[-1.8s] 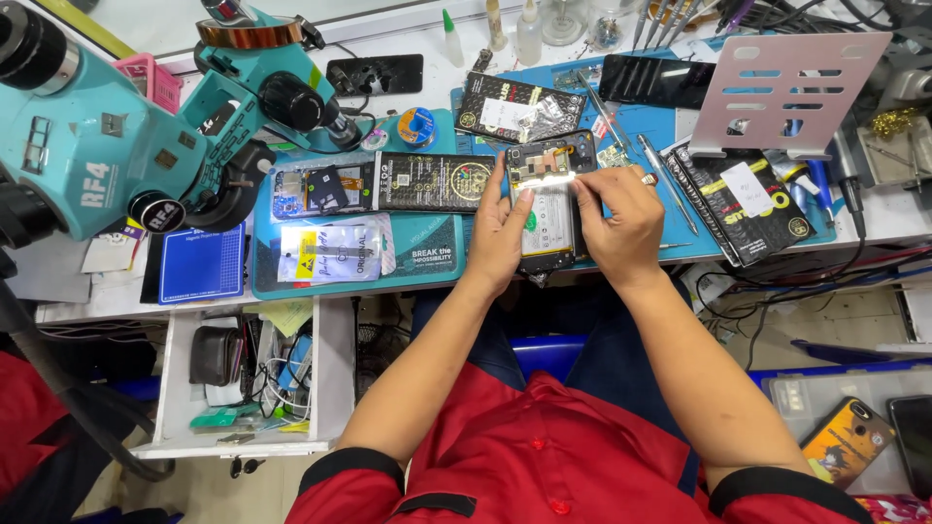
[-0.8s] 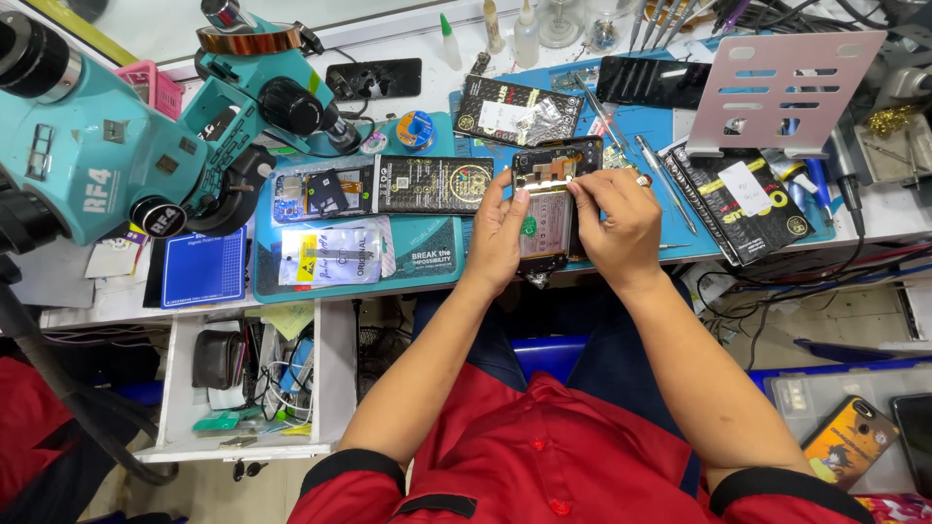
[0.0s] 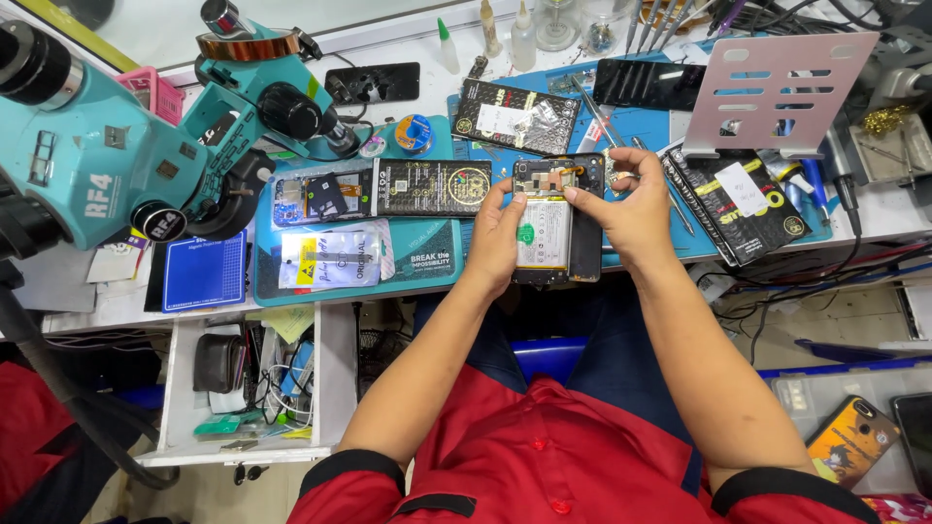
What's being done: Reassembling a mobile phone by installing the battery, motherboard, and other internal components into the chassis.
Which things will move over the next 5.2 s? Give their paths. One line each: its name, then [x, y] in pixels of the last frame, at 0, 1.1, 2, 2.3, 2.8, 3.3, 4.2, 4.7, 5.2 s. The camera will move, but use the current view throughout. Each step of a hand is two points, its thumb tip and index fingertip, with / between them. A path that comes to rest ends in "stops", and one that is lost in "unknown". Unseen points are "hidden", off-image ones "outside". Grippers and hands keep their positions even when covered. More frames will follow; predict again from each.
small dark cover plate: [478, 67] [478, 67] hidden hidden [516, 72] [482, 82] [514, 103] [513, 102] [495, 118]
right hand: [569, 192]/[618, 158] [523, 82]/[508, 78] [510, 57]/[491, 40] [521, 94]/[515, 93] [535, 79]/[531, 68] [504, 92]/[508, 77] [525, 106]/[515, 102] [521, 99]/[516, 96] [524, 108]/[526, 109]

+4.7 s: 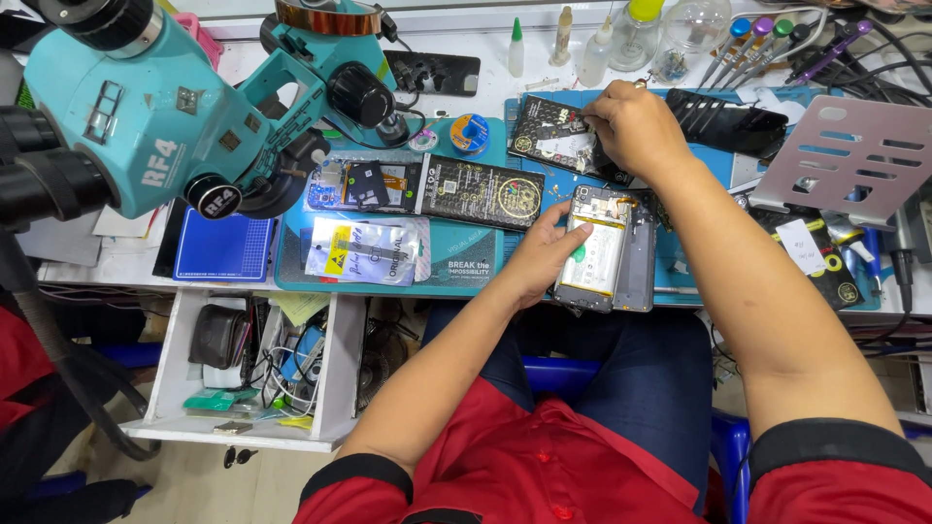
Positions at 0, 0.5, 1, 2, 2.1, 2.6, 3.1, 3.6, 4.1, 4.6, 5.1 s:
opened phone chassis with battery: [593, 249] [593, 248] [593, 247] [582, 240] [575, 241] [580, 232] [581, 238] stops
black Vivo back cover: [636, 256] [637, 255] [637, 253] [632, 238] [624, 240] [630, 230] [632, 234] [632, 234] [632, 241] stops
small dark cover plate: [582, 119] [558, 132] [564, 133] [564, 133] [564, 133] [564, 133] [564, 133] [564, 133] [564, 133] [566, 134] [561, 144]
left hand: [589, 227]/[588, 208] [590, 228]/[589, 208] [588, 226]/[585, 205] [573, 222]/[560, 202] [567, 223]/[553, 202] [572, 216]/[557, 192] [570, 224]/[558, 201] [578, 225]/[565, 199] stops
right hand: [591, 118]/[586, 113] [591, 127]/[591, 128] [600, 118]/[598, 122] [685, 240]/[678, 236] [684, 235]/[678, 234] [690, 237]/[681, 234] [664, 245]/[663, 242] [655, 235]/[670, 235] [599, 124]/[601, 127] [591, 129]/[585, 128] [581, 131]/[581, 132]

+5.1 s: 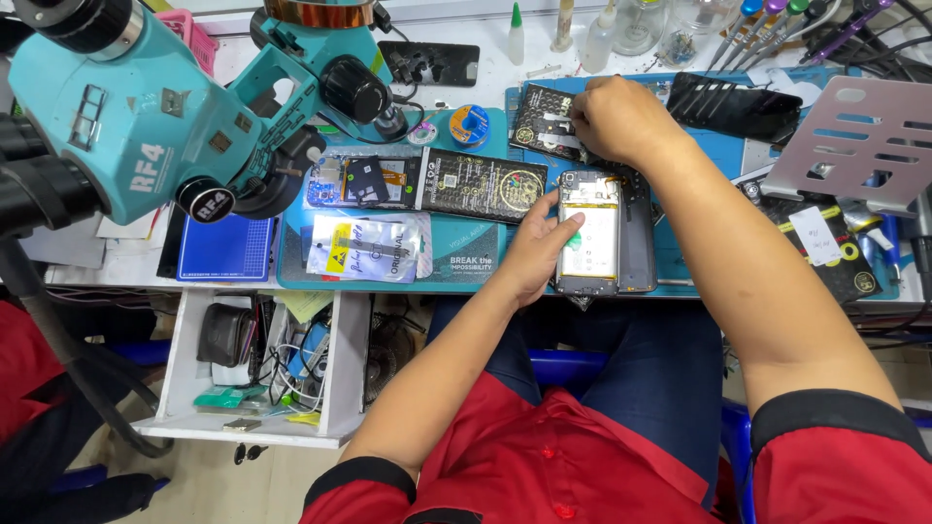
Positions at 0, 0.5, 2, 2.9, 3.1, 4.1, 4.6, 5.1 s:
black Vivo back cover: [635, 234] [635, 233] [649, 168] [642, 211] [646, 214] [643, 218] [649, 220] [643, 230]
silver screwdriver with red cap: [674, 281] [674, 281] [674, 281] [679, 285] [687, 287] [677, 208] stops
left hand: [579, 217]/[570, 190] [579, 217]/[563, 189] [587, 204]/[594, 193] [587, 214]/[588, 213] [589, 214]/[591, 217] [597, 217]/[603, 220] [607, 221]/[610, 221] [592, 210]/[586, 165]
right hand: [583, 119]/[584, 121] [585, 119]/[584, 118] [604, 198]/[599, 194] [687, 297]/[683, 283] [697, 294]/[700, 285] [673, 213]/[719, 180] [676, 204]/[724, 166] [667, 206]/[717, 164]

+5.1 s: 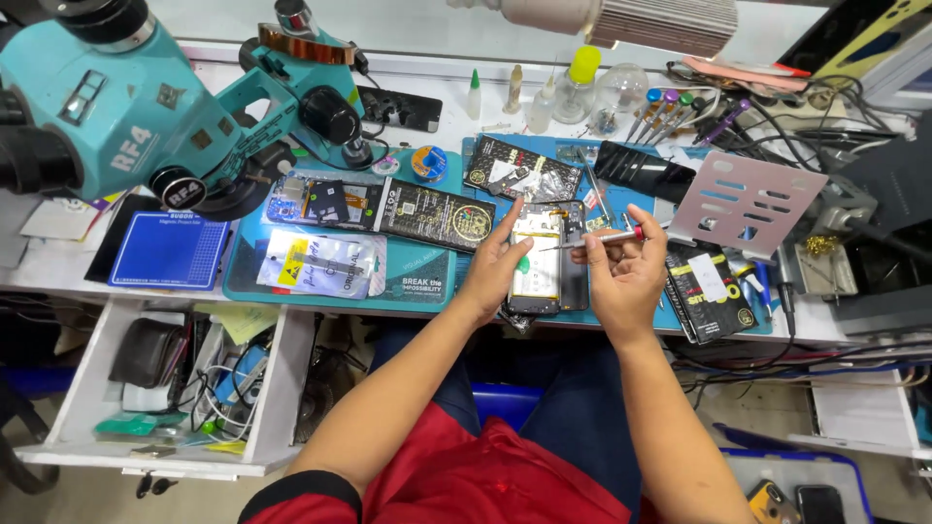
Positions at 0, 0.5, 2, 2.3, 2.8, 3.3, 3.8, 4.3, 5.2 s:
black Vivo back cover: [574, 259] [574, 269] [571, 281] [570, 282] [568, 285] [567, 286] hidden hidden [575, 259]
silver screwdriver with red cap: [604, 239] [573, 219] [549, 218] [550, 223] [549, 222] [550, 224] [544, 224] [544, 227] [640, 254]
left hand: [532, 240]/[528, 201] [518, 235]/[520, 226] [529, 239]/[527, 241] [529, 238]/[528, 240] [523, 236]/[525, 238] stops
right hand: [592, 238]/[630, 206] [571, 236]/[595, 207] [553, 222]/[547, 202] [547, 225]/[544, 209] [553, 227]/[547, 208] [546, 230]/[546, 213] [541, 231]/[543, 206] [542, 231]/[541, 210] [641, 267]/[651, 243]

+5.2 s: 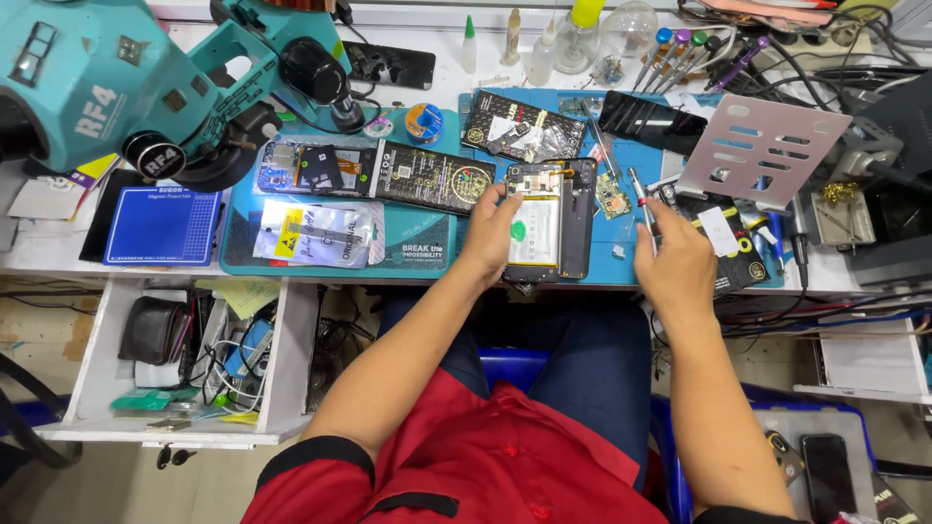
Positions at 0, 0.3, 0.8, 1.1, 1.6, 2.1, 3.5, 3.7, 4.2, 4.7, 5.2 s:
opened phone chassis with battery: [533, 223] [531, 223] [531, 222] [539, 216] [538, 213] [543, 216] [562, 216] [560, 214] [537, 194] [549, 187] [556, 186]
black Vivo back cover: [577, 220] [576, 220] [576, 218] [581, 204] [574, 201] [583, 207] [608, 202] [613, 198] [574, 176] [555, 179] [558, 183]
silver screwdriver with red cap: [645, 211] [646, 242] stops
left hand: [518, 200]/[521, 197] [517, 197]/[521, 198] [517, 195]/[520, 197] [519, 191]/[522, 193] [511, 187]/[508, 190] [520, 198]/[521, 197] [526, 187]/[539, 196] [523, 186]/[539, 194] [520, 187]/[540, 173] [520, 184]/[543, 165] [517, 191]/[528, 200]
right hand: [645, 224]/[656, 198] [639, 244]/[643, 224] [610, 231]/[600, 222] [598, 234]/[555, 236] [616, 248]/[595, 222] [629, 317]/[616, 290] [631, 222]/[583, 209] [635, 219]/[590, 201] [579, 221]/[593, 180] [544, 227]/[565, 182] [553, 233]/[581, 191]

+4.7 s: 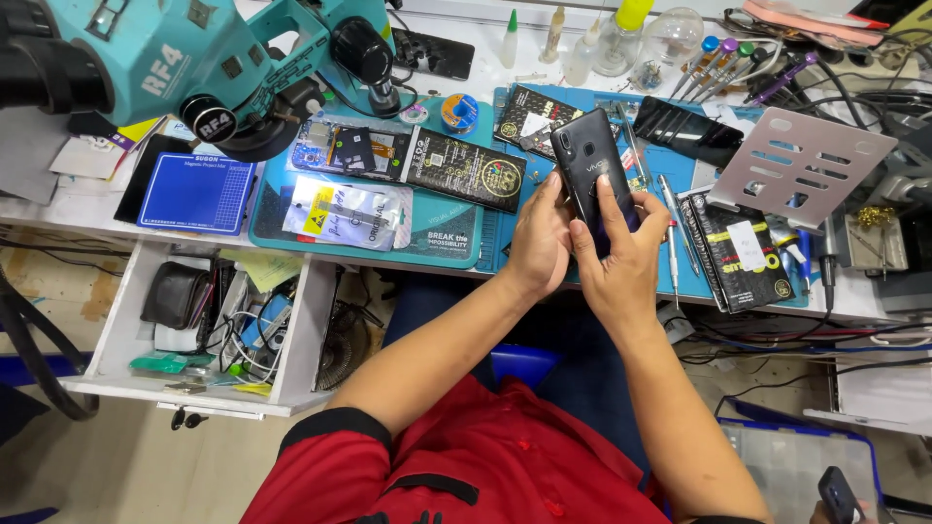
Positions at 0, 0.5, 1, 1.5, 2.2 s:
opened phone chassis with battery: [587, 182] [592, 182] [586, 189] [641, 248] [615, 199]
black Vivo back cover: [594, 175] [595, 179] [588, 186] [642, 245] [617, 197]
left hand: [557, 177]/[582, 160] [551, 185]/[560, 195] [558, 184]/[564, 177] [625, 237]/[627, 229] [587, 195]/[592, 174]
right hand: [579, 222]/[605, 178] [587, 228]/[621, 188] [663, 211]/[634, 227] [670, 190]/[654, 173] unknown

